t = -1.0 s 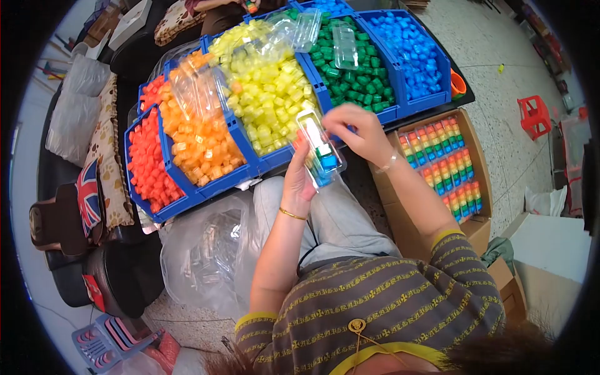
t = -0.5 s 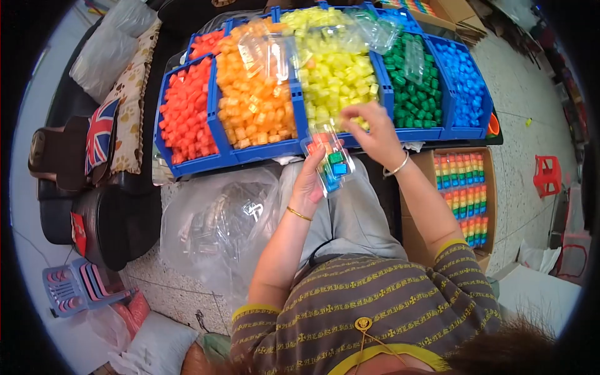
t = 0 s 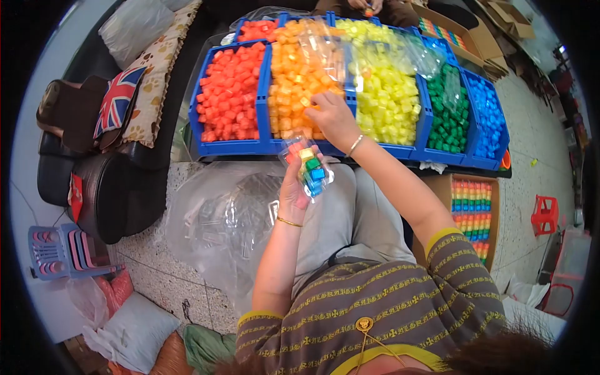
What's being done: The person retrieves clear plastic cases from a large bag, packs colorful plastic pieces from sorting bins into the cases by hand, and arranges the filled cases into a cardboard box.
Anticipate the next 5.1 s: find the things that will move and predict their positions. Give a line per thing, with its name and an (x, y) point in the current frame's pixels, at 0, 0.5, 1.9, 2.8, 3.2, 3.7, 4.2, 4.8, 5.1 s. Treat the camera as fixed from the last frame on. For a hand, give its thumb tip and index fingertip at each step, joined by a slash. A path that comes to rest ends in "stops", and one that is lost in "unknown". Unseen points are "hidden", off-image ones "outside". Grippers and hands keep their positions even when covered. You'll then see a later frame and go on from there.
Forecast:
clear plastic case: (307, 166) (281, 160) (457, 267) (469, 276) (467, 277) hidden hidden hidden hidden
clear plastic case: hidden hidden (489, 129) (489, 129) (489, 129) (487, 128) (485, 128) (436, 156) (436, 166)
blue plastic piece: (317, 174) (293, 169) (446, 276) (459, 278) (459, 278) hidden hidden hidden hidden
green plastic piece: (312, 164) (288, 160) (452, 271) (463, 277) (463, 277) hidden hidden hidden hidden
yellow plastic piece: (307, 155) (282, 151) (457, 267) (467, 277) hidden hidden hidden hidden hidden
orange plastic piece: hidden (276, 142) (463, 263) hidden hidden hidden hidden hidden hidden
left hand: (294, 156)/(307, 143) (266, 151)/(282, 138) (466, 252)/(463, 254) (534, 283)/(536, 314) (532, 304)/(536, 325) (538, 284)/(546, 303) (444, 175)/(446, 169) (445, 157)/(445, 155) (441, 160)/(440, 154)
right hand: (318, 118)/(310, 112) (269, 125)/(262, 118) (469, 267)/(468, 247) (472, 277)/(480, 272) (470, 280)/(470, 276) (482, 260)/(485, 253) (488, 135)/(493, 123) (475, 162)/(474, 158) (476, 148)/(479, 140)

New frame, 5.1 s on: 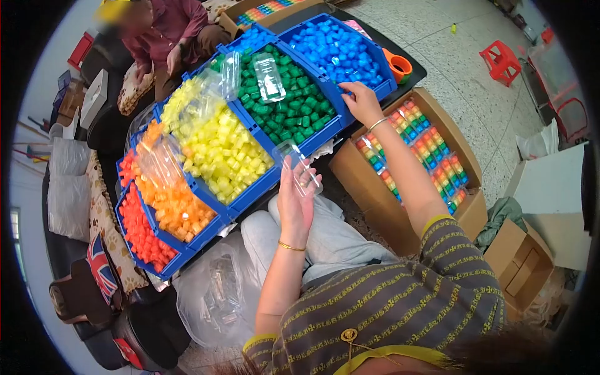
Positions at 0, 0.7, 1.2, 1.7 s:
clear plastic case: (298, 169) (302, 165) (286, 178) (254, 210)
blue plastic piece: (345, 91) (309, 179) (293, 195) (263, 226)
green plastic piece: hidden hidden (317, 114) (259, 217)
left hand: (286, 169)/(292, 155) (300, 167)/(294, 152) (273, 181)/(275, 166) (248, 212)/(245, 196)
right hand: (343, 96)/(341, 86) (318, 131)/(315, 125) (313, 117)/(314, 108) (253, 182)/(248, 174)

